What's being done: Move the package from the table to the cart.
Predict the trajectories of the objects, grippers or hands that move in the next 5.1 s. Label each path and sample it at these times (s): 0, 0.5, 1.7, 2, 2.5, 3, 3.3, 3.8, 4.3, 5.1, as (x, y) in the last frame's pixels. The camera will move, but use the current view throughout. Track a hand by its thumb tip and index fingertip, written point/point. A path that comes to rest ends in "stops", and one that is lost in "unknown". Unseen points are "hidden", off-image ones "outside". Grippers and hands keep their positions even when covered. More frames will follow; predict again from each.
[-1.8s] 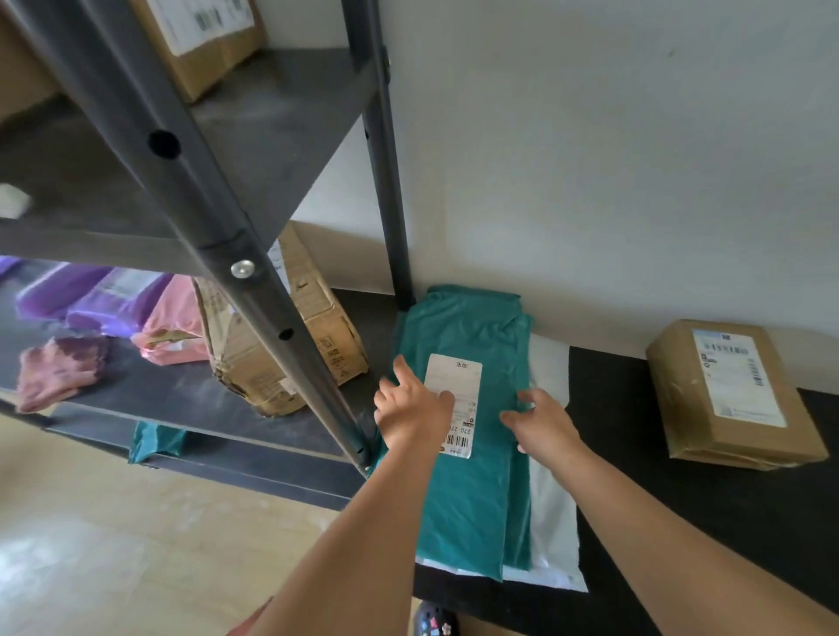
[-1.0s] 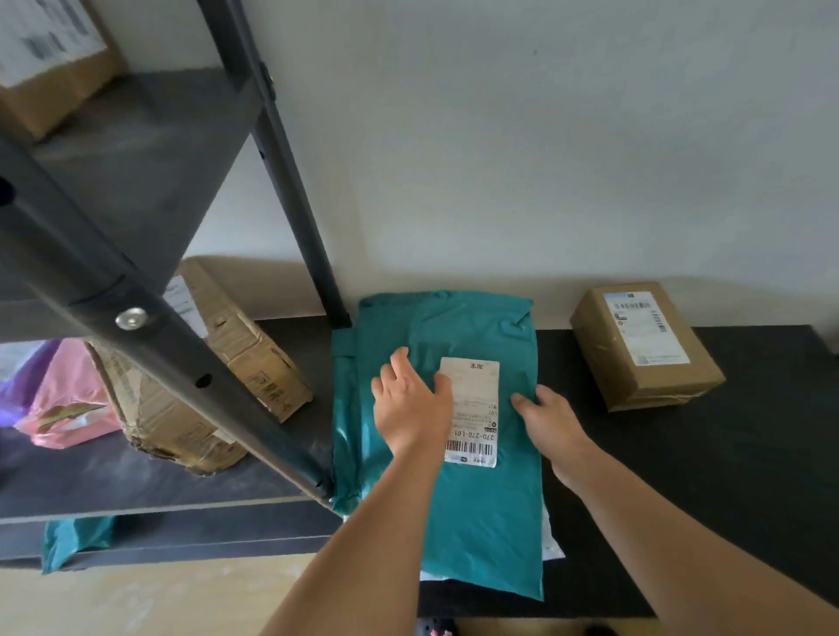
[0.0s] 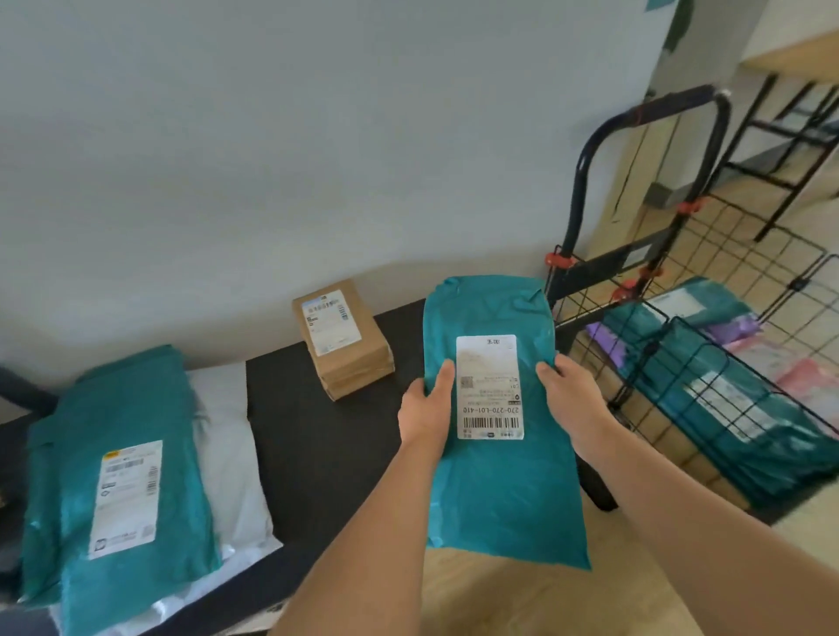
teal mailer bag with white label: (498, 417) (671, 384) (790, 307) (757, 363) (744, 391) (747, 383) stops
left hand: (448, 362)/(442, 382) (636, 376)/(624, 375) (765, 318)/(721, 321) (736, 371)/(678, 371) (734, 394)/(669, 379) (749, 381)/(722, 384) (756, 360)/(733, 352) (734, 336)/(719, 328) (629, 408)/(611, 398) (399, 544)/(378, 521)
right hand: (542, 361)/(527, 371) (723, 377)/(735, 363) outside/(835, 292) (803, 355)/(788, 351) (772, 389)/(773, 389) (771, 369)/(756, 366) (781, 344)/(766, 349) (756, 301)/(751, 313) (651, 363)/(640, 373) (444, 487)/(440, 502)

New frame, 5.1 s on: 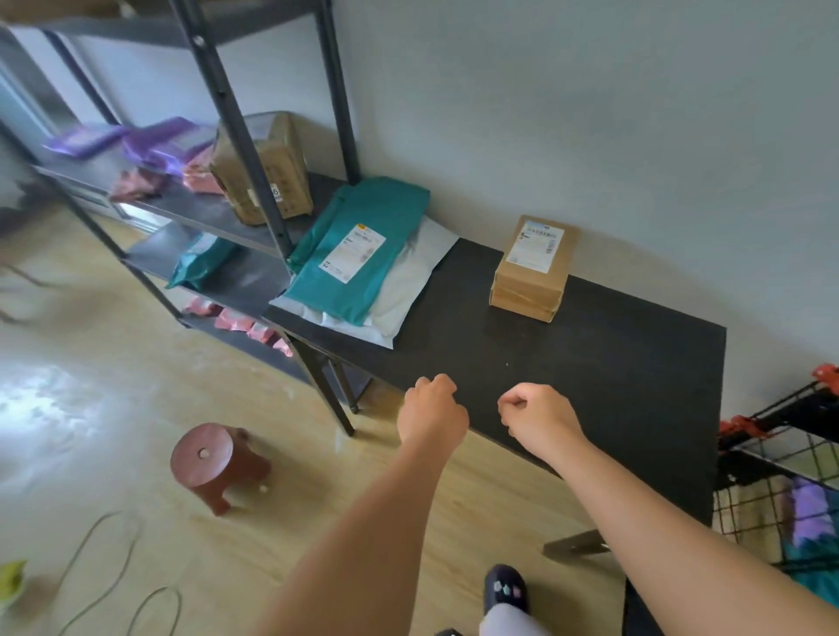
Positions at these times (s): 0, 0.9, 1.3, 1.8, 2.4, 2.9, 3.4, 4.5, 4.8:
teal mailer bag with yellow-marked label: (361, 249) (361, 249) (361, 249) (363, 259) (372, 264) (439, 284) (537, 368) outside outside
left hand: (450, 401)/(451, 380) (368, 265)/(370, 254) (368, 242)/(355, 233) (364, 230)/(339, 215) (376, 218)/(354, 201) (446, 236)/(432, 214) (556, 316)/(541, 274) outside outside
right hand: (509, 400)/(497, 406) (413, 265)/(412, 267) (402, 251)/(410, 250) (389, 246)/(402, 247) (393, 243)/(404, 247) (462, 270)/(473, 273) (577, 363)/(583, 366) outside outside

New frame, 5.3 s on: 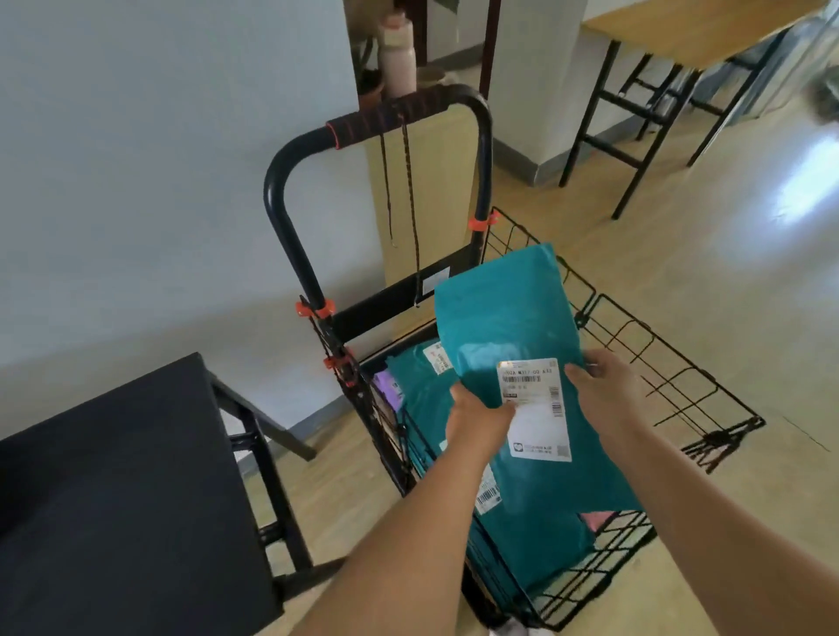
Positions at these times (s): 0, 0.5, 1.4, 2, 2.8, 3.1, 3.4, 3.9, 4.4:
teal mailer bag with yellow-marked label: (531, 387) (500, 458) (467, 463) stops
left hand: (509, 404)/(458, 381) (479, 451)/(415, 419) (481, 463)/(454, 427) (425, 452)/(414, 427) outside outside outside outside outside
right hand: (572, 359)/(567, 358) (520, 424)/(514, 429) (496, 427)/(490, 415) (454, 406)/(447, 409) outside outside outside outside outside

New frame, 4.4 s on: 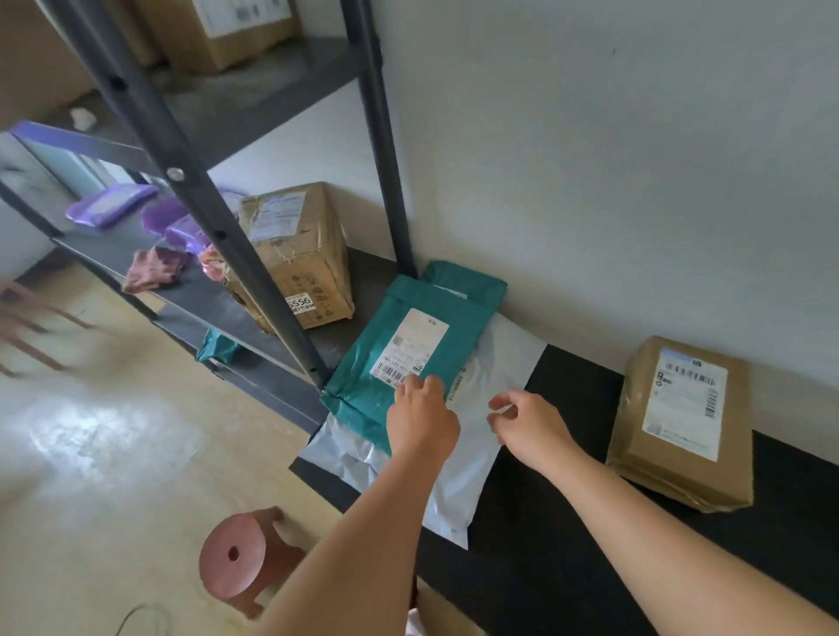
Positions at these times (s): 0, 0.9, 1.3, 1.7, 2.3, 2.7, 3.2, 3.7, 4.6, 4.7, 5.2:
short teal mailer bag with folded flap: (404, 357) (411, 359) (409, 357) (418, 364) (532, 454) outside outside outside hidden hidden hidden
left hand: (435, 408)/(437, 381) (418, 340)/(398, 308) (421, 339)/(398, 306) (422, 321)/(403, 302) (525, 354)/(509, 331) (743, 563)/(705, 504) outside outside unknown
right hand: (490, 413)/(489, 403) (464, 361)/(462, 361) (446, 348)/(461, 357) (475, 360)/(477, 359) (615, 456)/(609, 433) outside outside unknown

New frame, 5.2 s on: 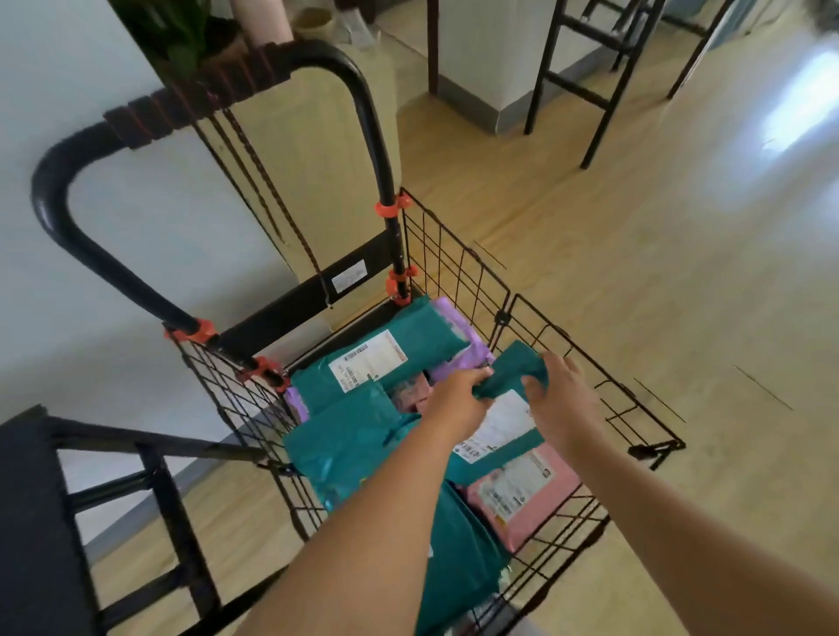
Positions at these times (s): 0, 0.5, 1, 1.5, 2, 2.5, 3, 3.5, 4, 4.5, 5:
short teal mailer bag with folded flap: (493, 420) (516, 453) (509, 457) (510, 464) stops
left hand: (494, 394)/(496, 374) (480, 443)/(476, 407) (501, 483)/(495, 469) (442, 470)/(439, 451) (312, 536)/(315, 504) outside outside outside outside outside outside
right hand: (525, 373)/(533, 357) (547, 406)/(550, 411) (516, 472)/(512, 450) (480, 446)/(481, 443) (374, 496)/(372, 501) outside outside outside outside outside outside

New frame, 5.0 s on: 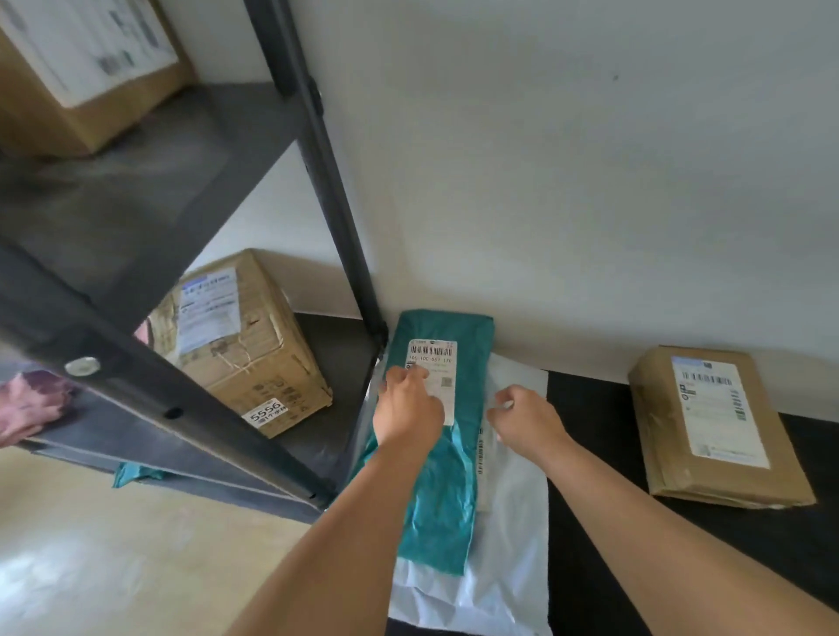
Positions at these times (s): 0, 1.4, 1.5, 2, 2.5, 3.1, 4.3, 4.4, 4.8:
narrow wrinkled teal mailer bag: (433, 439) (678, 519) (755, 570) outside outside outside outside outside outside
left hand: (423, 396)/(420, 366) (678, 411)/(630, 416) (761, 451)/(702, 449) outside outside outside outside outside outside
right hand: (485, 407)/(493, 399) (692, 479)/(701, 466) (772, 526)/(783, 511) outside outside outside outside outside outside

